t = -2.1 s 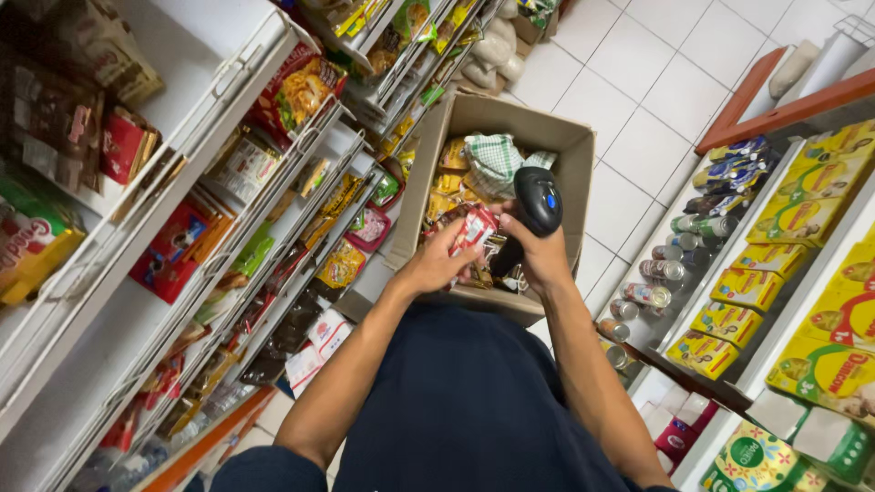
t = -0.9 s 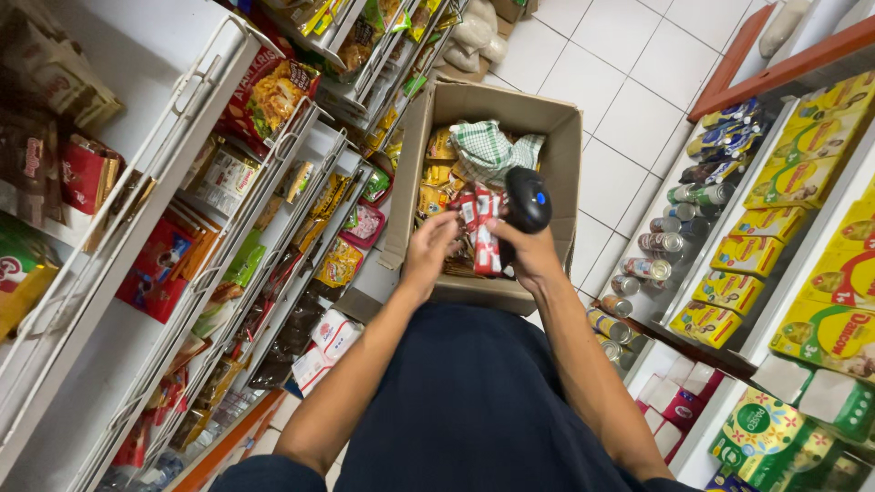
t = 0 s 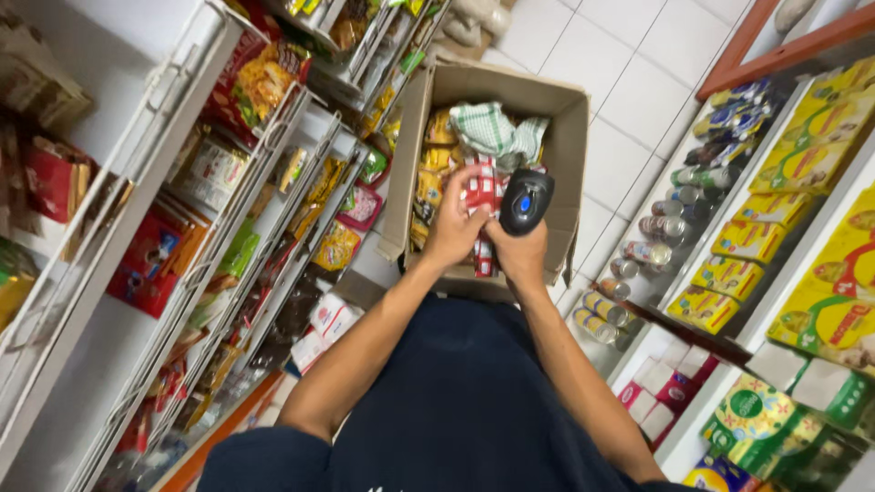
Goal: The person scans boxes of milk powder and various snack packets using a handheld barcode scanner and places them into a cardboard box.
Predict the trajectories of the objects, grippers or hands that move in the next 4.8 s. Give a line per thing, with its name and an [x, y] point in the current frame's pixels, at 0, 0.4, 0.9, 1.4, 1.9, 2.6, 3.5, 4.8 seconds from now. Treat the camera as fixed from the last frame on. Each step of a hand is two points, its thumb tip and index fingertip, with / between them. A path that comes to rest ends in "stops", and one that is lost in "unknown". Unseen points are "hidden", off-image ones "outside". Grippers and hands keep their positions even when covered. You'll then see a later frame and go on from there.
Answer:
black handheld barcode scanner: [525, 202] [531, 193] [522, 209] [525, 198] [530, 193] [520, 190] [483, 232] [522, 194]
strip of red and white sachets: [480, 208] [486, 206] [483, 217] [478, 217] [469, 197] [483, 205] [475, 183] [472, 227]
left hand: [487, 205]/[478, 168] [466, 179]/[490, 177] [468, 189]/[485, 188] [474, 196]/[488, 185] [464, 186]/[480, 176] [484, 209]/[491, 192] [459, 167]/[457, 175] [456, 254]/[460, 237]
right hand: [489, 217]/[506, 206] [488, 220]/[502, 206] [485, 227]/[500, 213] [491, 210]/[501, 208] [495, 208]/[508, 202] [487, 220]/[500, 194] [449, 248]/[454, 250] [501, 197]/[503, 192]

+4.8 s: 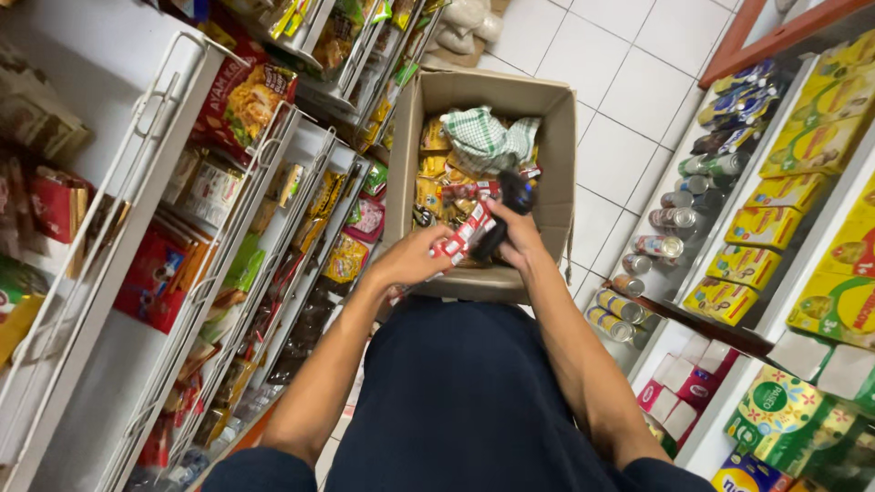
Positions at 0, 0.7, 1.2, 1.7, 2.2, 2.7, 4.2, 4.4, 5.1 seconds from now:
black handheld barcode scanner: [510, 200] [520, 184] [470, 233] [486, 233] [523, 203] [511, 214] [510, 204] [511, 201] [498, 209]
strip of red and white sachets: [462, 235] [467, 215] [430, 197] [433, 208] [468, 217] [464, 231] [459, 237] [461, 238] [454, 219]
left hand: [447, 262]/[451, 245] [463, 241]/[468, 214] [430, 215]/[427, 209] [432, 228]/[425, 211] [458, 252]/[460, 230] [458, 254]/[459, 218] [444, 219]/[454, 210] [452, 220]/[462, 209] [450, 220]/[454, 204]
right hand: [489, 204]/[491, 198] [479, 199]/[494, 189] [454, 261]/[465, 246] [465, 258]/[469, 243] [487, 219]/[496, 189] [482, 235]/[485, 206] [476, 223]/[485, 200] [473, 223]/[483, 198] [462, 229]/[474, 213]

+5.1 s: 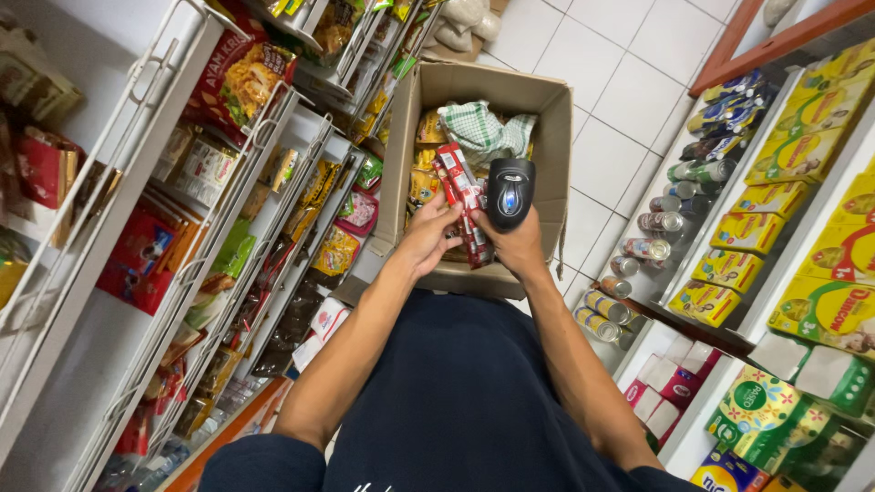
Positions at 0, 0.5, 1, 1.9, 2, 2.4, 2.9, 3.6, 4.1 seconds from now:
black handheld barcode scanner: [509, 194] [543, 193] [490, 231] [513, 242] [513, 249] [507, 259] [556, 209] [515, 207] [511, 207]
strip of red and white sachets: [463, 204] [445, 175] [464, 158] [477, 170] [473, 177] [452, 218] [474, 230] [460, 223] [454, 193]
left hand: [459, 205]/[464, 189] [444, 180]/[438, 154] [459, 162]/[449, 134] [474, 203]/[473, 190] [467, 212]/[460, 181] [442, 246]/[441, 219] [456, 266]/[458, 235] [461, 255]/[472, 208] [442, 203]/[448, 170]
right hand: [472, 213]/[484, 198] [502, 208]/[516, 201] [458, 247]/[468, 232] [491, 271]/[502, 257] [494, 280]/[503, 261] [486, 298]/[502, 279] [513, 226]/[525, 205] [479, 229]/[485, 199] [469, 229]/[481, 197]

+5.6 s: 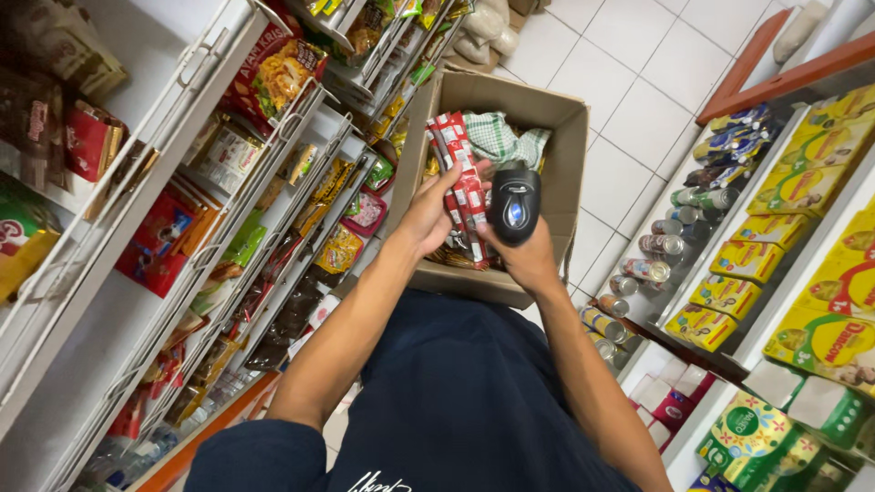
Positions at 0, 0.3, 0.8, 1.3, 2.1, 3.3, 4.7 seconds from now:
black handheld barcode scanner: [514, 205] [513, 207] [505, 225] [500, 216] [498, 218] [472, 154] [94, 45]
strip of red and white sachets: [461, 184] [466, 176] [452, 178] [439, 169] [423, 146] [420, 174] outside
left hand: [454, 165]/[478, 163] [477, 187]/[477, 160] [451, 198]/[463, 172] [445, 173]/[451, 157] [413, 152]/[418, 133] [429, 173]/[417, 129] outside
right hand: [475, 228]/[485, 204] [476, 226]/[489, 197] [492, 254]/[498, 226] [486, 243]/[497, 221] [467, 234]/[468, 237] [440, 194]/[448, 154] [64, 138]/outside

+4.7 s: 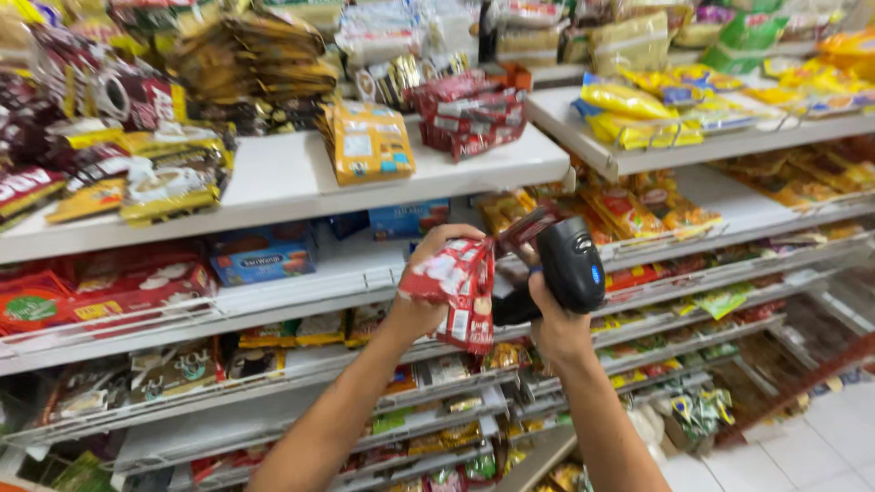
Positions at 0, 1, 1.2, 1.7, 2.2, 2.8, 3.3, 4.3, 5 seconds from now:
black handheld barcode scanner: [569, 265] [502, 48] [477, 55] [475, 102] [473, 96] [471, 107] [518, 156] [688, 480] [696, 483]
strip of red and white sachets: [458, 287] [443, 14] [436, 49] [445, 54] [443, 56] [444, 57] [499, 96] hidden hidden
brown and gold coffee sachets: outside outside outside outside outside outside outside outside [626, 443]
left hand: [478, 278]/[478, 239] [454, 49]/outside [457, 82]/outside [415, 85]/[420, 44] [411, 80]/[422, 40] [417, 96]/[423, 64] [484, 134]/[498, 84] [592, 462]/[598, 441] [562, 471]/[577, 465]
right hand: [531, 280]/[538, 244] [490, 86]/[518, 7] [492, 78]/[490, 19] [500, 119]/[494, 60] [477, 123]/[486, 68] [480, 131]/[489, 93] [527, 163]/[529, 116] [665, 475]/[669, 476] [670, 473]/[661, 470]

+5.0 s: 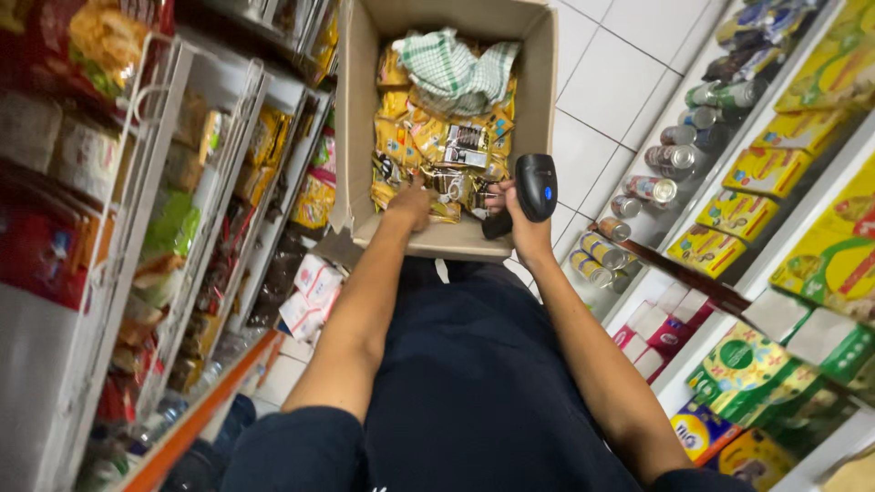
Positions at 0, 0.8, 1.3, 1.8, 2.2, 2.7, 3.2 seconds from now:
black handheld barcode scanner: [535, 187] [523, 179] [546, 201] [548, 198] [543, 199] [492, 169] [453, 171]
brown and gold coffee sachets: [455, 189] [453, 175] [496, 218] [495, 197] [479, 211] [504, 206] [504, 206]
left hand: [422, 219]/[436, 199] [429, 173]/[432, 173] [476, 233]/[481, 214] [469, 206]/[461, 168] [450, 200]/[446, 163] [433, 218]/[424, 178] [459, 192]/[489, 186]
right hand: [508, 193]/[500, 189] [502, 188]/[496, 177] [526, 210]/[521, 198] [532, 203]/[522, 198] [520, 201]/[518, 198] [483, 193]/[502, 170] [478, 242]/[488, 210]

